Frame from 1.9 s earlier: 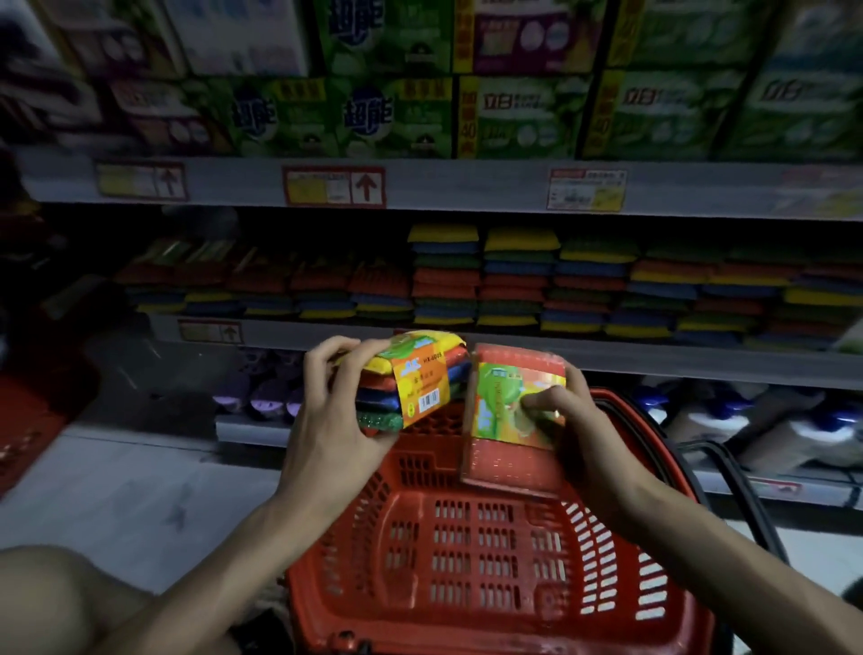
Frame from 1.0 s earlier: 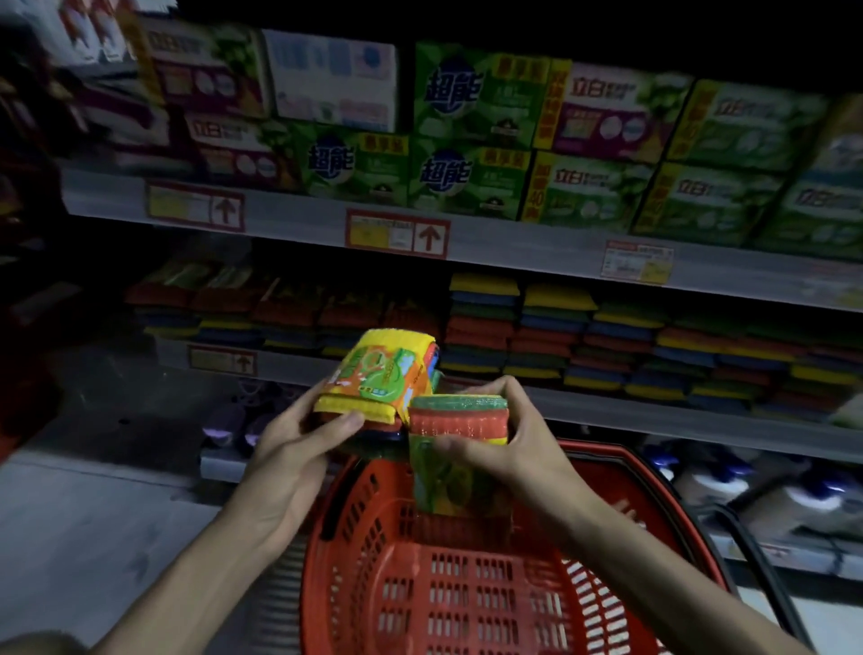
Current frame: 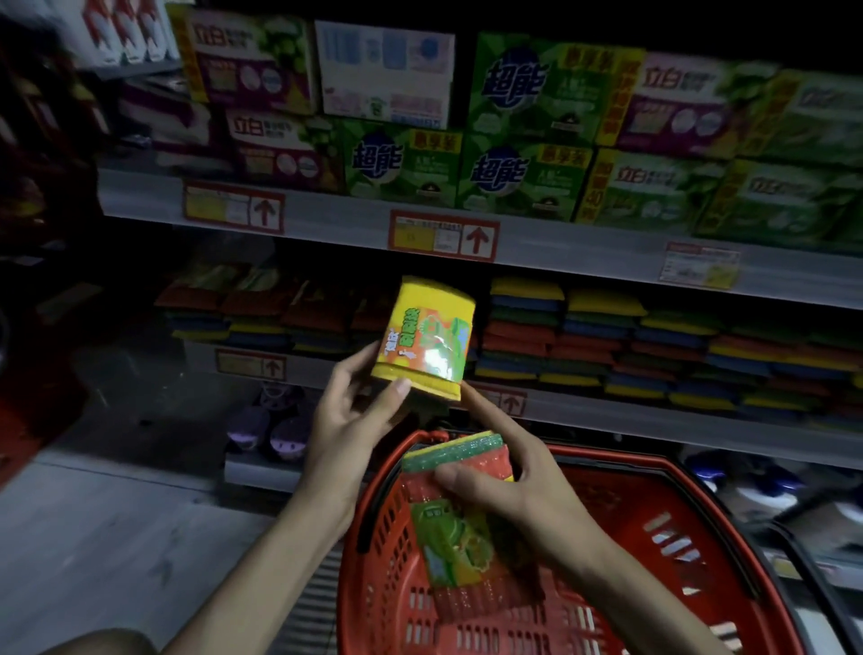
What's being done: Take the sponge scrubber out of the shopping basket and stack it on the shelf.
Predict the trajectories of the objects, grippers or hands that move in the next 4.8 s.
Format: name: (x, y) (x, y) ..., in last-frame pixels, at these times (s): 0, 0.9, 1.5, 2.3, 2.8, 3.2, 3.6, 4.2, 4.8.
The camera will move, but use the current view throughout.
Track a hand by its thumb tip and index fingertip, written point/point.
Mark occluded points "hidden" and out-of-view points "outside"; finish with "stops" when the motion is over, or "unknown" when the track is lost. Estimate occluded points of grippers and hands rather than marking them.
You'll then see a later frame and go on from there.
yellow-topped multicolor scouring pad pack: (426, 339) (453, 316) (452, 307) stops
red-topped multicolor scouring pad pack: (468, 524) (467, 426) (465, 419) (453, 416) (412, 408) (425, 413) (430, 405) (437, 395) (425, 402)
left hand: (408, 388)/(388, 348) (419, 332)/(406, 305) (431, 329)/(406, 308) (426, 352)/(440, 360) (426, 381)/(407, 363) (454, 453)/(440, 377) (452, 435)/(434, 370) (463, 422)/(433, 362) (451, 428)/(418, 366)
right hand: (444, 480)/(454, 384) (449, 385)/(481, 321) (449, 375)/(492, 315) (451, 363)/(464, 347) (494, 341)/(490, 359) (487, 331)/(482, 348) (487, 337)/(491, 348) (481, 339)/(486, 354) (475, 355)/(474, 369)

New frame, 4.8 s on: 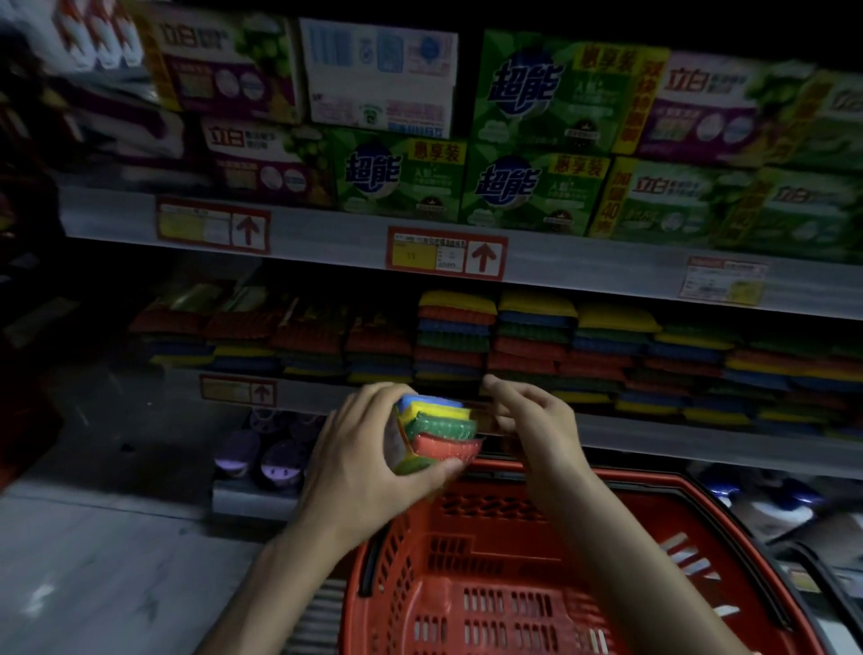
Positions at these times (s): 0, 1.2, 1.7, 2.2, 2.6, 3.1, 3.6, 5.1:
red-topped multicolor scouring pad pack: (431, 435) (359, 390) (333, 345) (357, 328) (371, 320) (382, 315) stops
left hand: (461, 463)/(421, 393) (299, 402)/(310, 386) (298, 381)/(299, 372) (313, 365)/(314, 345) (346, 362)/(325, 328) (364, 362)/(330, 331) (360, 361)/(327, 335) (361, 391)/(352, 351)
right hand: (482, 378)/(481, 393) (384, 363)/(420, 350) (373, 390)/(375, 371) (375, 415)/(380, 351) (374, 393)/(406, 328) (375, 377)/(422, 323) (400, 349)/(401, 363) (396, 364)/(395, 375)

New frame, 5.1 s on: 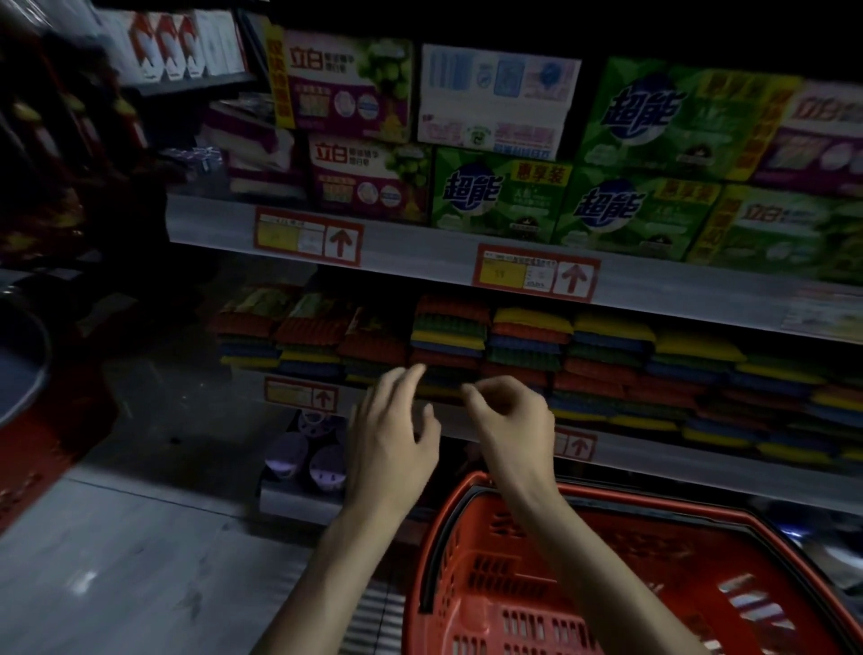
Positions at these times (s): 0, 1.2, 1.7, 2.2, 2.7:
left hand: (429, 404)/(421, 364) (483, 493)/(482, 422) (556, 586)/(548, 496) outside/(487, 619) outside/(474, 643)
right hand: (467, 379)/(465, 390) (547, 476)/(553, 435) (703, 618)/(693, 532) outside outside

